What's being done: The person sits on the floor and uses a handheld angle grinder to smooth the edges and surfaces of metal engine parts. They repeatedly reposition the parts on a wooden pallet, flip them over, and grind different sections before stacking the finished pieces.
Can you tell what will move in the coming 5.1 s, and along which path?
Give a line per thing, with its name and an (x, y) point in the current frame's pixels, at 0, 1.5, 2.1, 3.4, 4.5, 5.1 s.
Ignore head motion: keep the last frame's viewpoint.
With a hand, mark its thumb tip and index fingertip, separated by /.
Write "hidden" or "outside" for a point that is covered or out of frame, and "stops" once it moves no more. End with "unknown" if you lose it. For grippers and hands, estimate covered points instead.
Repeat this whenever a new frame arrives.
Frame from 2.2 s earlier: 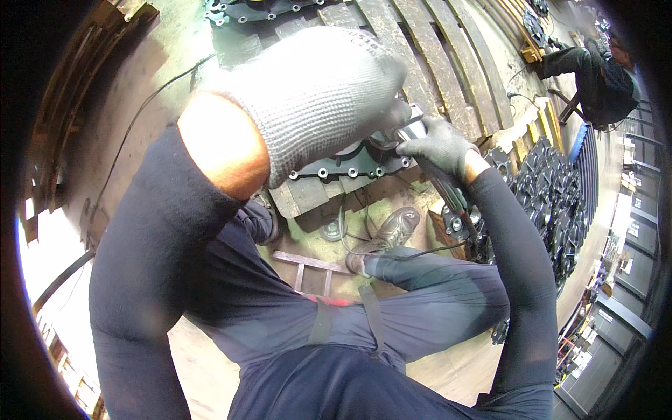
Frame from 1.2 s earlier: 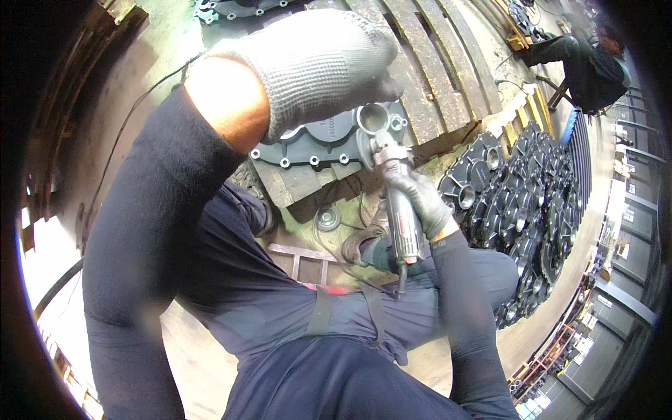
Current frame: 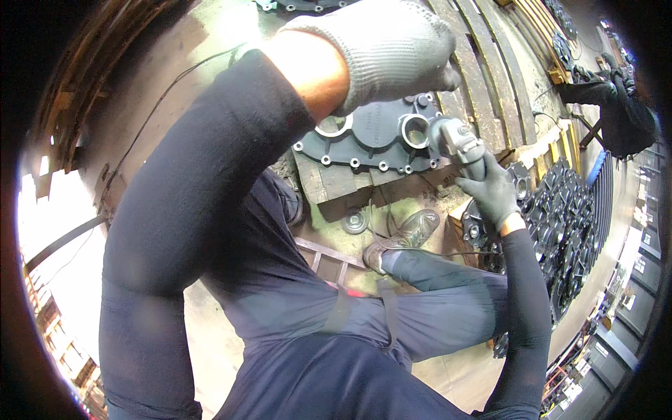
corded angle grinder: (470, 162) (392, 168) (395, 158) (368, 199) (355, 190) (354, 168)
left hand: (444, 74)/(410, 62) (334, 44)/(349, 27) (337, 22)/(351, 16) (366, 36)/(337, 38) (361, 44)/(328, 44) (368, 39)/(348, 32)
right hand: (460, 181)/(477, 154) (352, 119)/(351, 112) (361, 155)/(377, 124) (353, 196)/(367, 187) (345, 184)/(353, 176) (348, 191)/(363, 160)

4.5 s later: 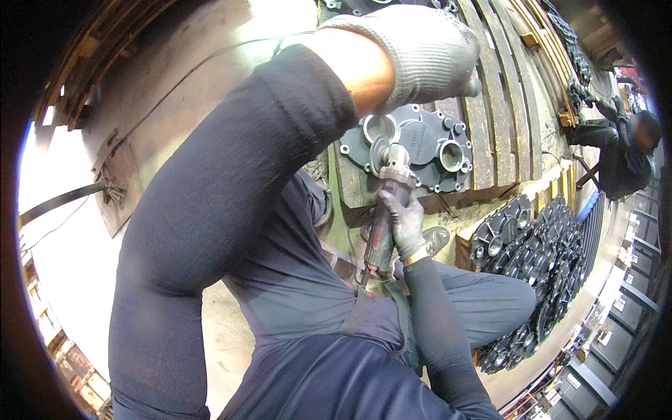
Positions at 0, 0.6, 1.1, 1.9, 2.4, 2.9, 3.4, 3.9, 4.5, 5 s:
corded angle grinder: (390, 199) (394, 179) (426, 180) (443, 243) (449, 237) (444, 234) (443, 232) (444, 235) (447, 237) (442, 229)
left hand: (474, 85)/(435, 69) (472, 79)/(448, 64) (479, 80)/(451, 68) (518, 131)/(487, 103) (522, 170)/(500, 142) (522, 162)/(507, 140) (518, 168)/(506, 144) (509, 168)/(503, 145) (502, 162)/(500, 134) (495, 162)/(498, 133)
right hand: (383, 193)/(388, 186) (386, 200)/(403, 173) (434, 191)/(442, 172) (429, 250)/(445, 237) (436, 248)/(455, 236) (431, 244)/(452, 226) (430, 239)/(450, 229) (432, 242)/(452, 232) (435, 244)/(452, 232) (431, 238)/(450, 223)

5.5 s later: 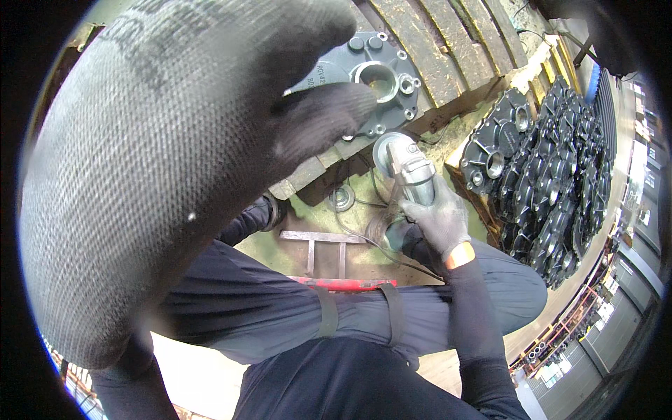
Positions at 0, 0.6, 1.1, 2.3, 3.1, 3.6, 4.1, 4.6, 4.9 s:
corded angle grinder: (418, 186) (417, 187) (394, 185) (385, 181) (461, 175) (451, 172) (445, 163) stops
left hand: (335, 101)/(331, 30) (334, 111)/(326, 37) (300, 136)/(284, 60) (288, 144)/(266, 85) (335, 91)/(317, 34) (377, 98)/(371, 38) (362, 94)/(358, 35) (353, 95)/(349, 32) (361, 93)/(357, 36)
right hand: (403, 204)/(425, 179) (403, 207)/(424, 182) (382, 207)/(400, 174) (373, 201)/(393, 172) (442, 182)/(462, 159) (436, 181)/(452, 160) (429, 174)/(448, 155) stops

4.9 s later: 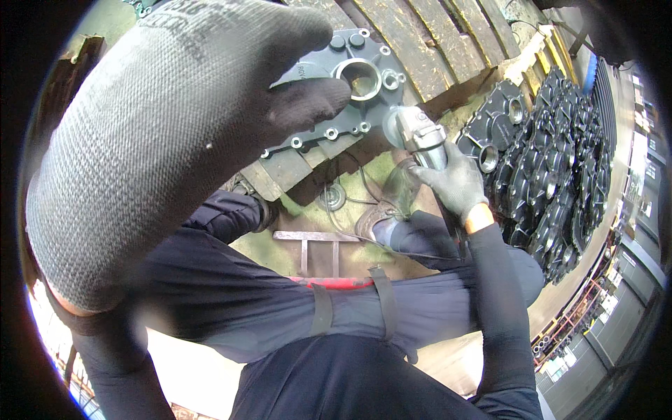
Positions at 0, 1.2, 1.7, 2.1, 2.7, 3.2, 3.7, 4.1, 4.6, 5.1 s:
corded angle grinder: (432, 157) (562, 170) (541, 165) (478, 143) (460, 135) (472, 125) (443, 143) (441, 140) (441, 136) (436, 131)
gray metal engine cover with two bores: (312, 71) (312, 71) (312, 71) (302, 89) (301, 88) (293, 95) (286, 108) stops
left hand: (315, 93)/(312, 34) (365, 140)/(386, 111) (361, 159)/(381, 133) (336, 99)/(339, 80) (373, 93)/(350, 54) (357, 115)/(348, 66) (314, 115)/(291, 85) stops
right hand: (418, 169)/(438, 150) (592, 145)/(569, 124) (557, 140)/(532, 137) (464, 155)/(470, 129) (448, 154)/(460, 126) (469, 147)/(472, 112) (443, 167)/(443, 129) (439, 161)/(445, 130) (440, 157)/(444, 124) (440, 151)/(440, 116)

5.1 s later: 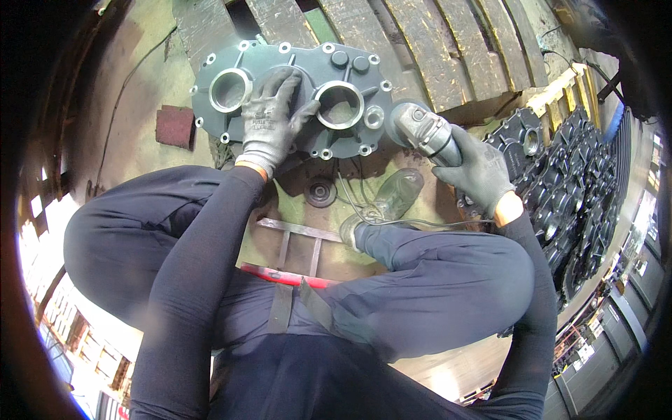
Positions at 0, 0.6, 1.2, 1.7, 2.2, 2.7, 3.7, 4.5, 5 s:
corded angle grinder: (441, 147) (458, 156) (465, 149) (465, 157) (455, 164) (453, 156) (448, 150) (468, 172) (406, 155)
gray metal engine cover with two bores: (286, 94) (284, 95) (283, 98) (282, 98) (336, 44) (343, 40) (344, 42) (329, 38) (292, 45)
left hand: (315, 105)/(297, 75) (310, 99)/(294, 73) (211, 86)/(190, 101) (217, 87)/(219, 70) outside (348, 36)/(349, 25) (349, 34)/(350, 26) (362, 100)/(356, 60) (308, 100)/(309, 65)
right hand: (441, 169)/(449, 132) (454, 177)/(464, 141) (458, 174)/(471, 135) (458, 180)/(471, 142) (450, 186)/(461, 145) (447, 176)/(460, 137) (446, 172)/(457, 135) (457, 197)/(474, 161) (404, 181)/(416, 142)

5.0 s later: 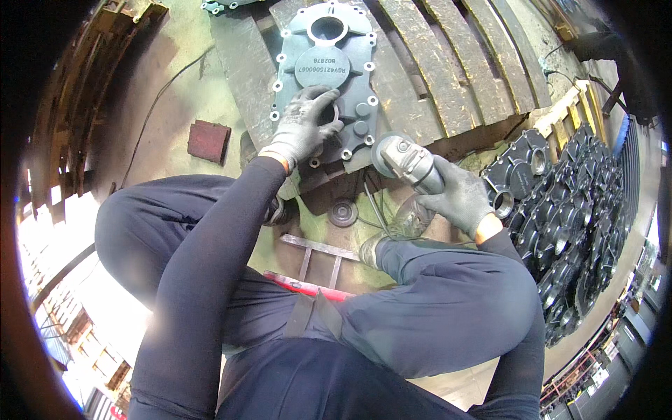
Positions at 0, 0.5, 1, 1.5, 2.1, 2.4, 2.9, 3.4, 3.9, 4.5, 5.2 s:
corded angle grinder: (423, 175) (417, 172) (418, 173) (457, 181) (471, 198) (460, 191) (454, 184) (454, 196) (434, 178) (430, 175) (426, 163)
gray metal engine cover with two bores: (322, 73) (325, 73) (326, 73) (328, 74) (332, 78) (345, 83) (348, 80) (351, 104) (348, 97) stops
left hand: (336, 124)/(338, 92) (340, 123)/(341, 92) (341, 123)/(341, 91) (346, 121)/(332, 88) (352, 44)/(311, 24) (369, 49)/(342, 24) (383, 45)/(351, 18) (387, 71)/(374, 36) (339, 102)/(318, 81) stops
right hand: (421, 199)/(432, 164) (416, 197)/(424, 161) (417, 197)/(424, 162) (446, 204)/(463, 173) (456, 216)/(472, 184) (448, 213)/(464, 179) (438, 205)/(458, 171) (441, 215)/(459, 182) (428, 203)/(439, 165) (426, 196)/(434, 161) (430, 189)/(435, 148)

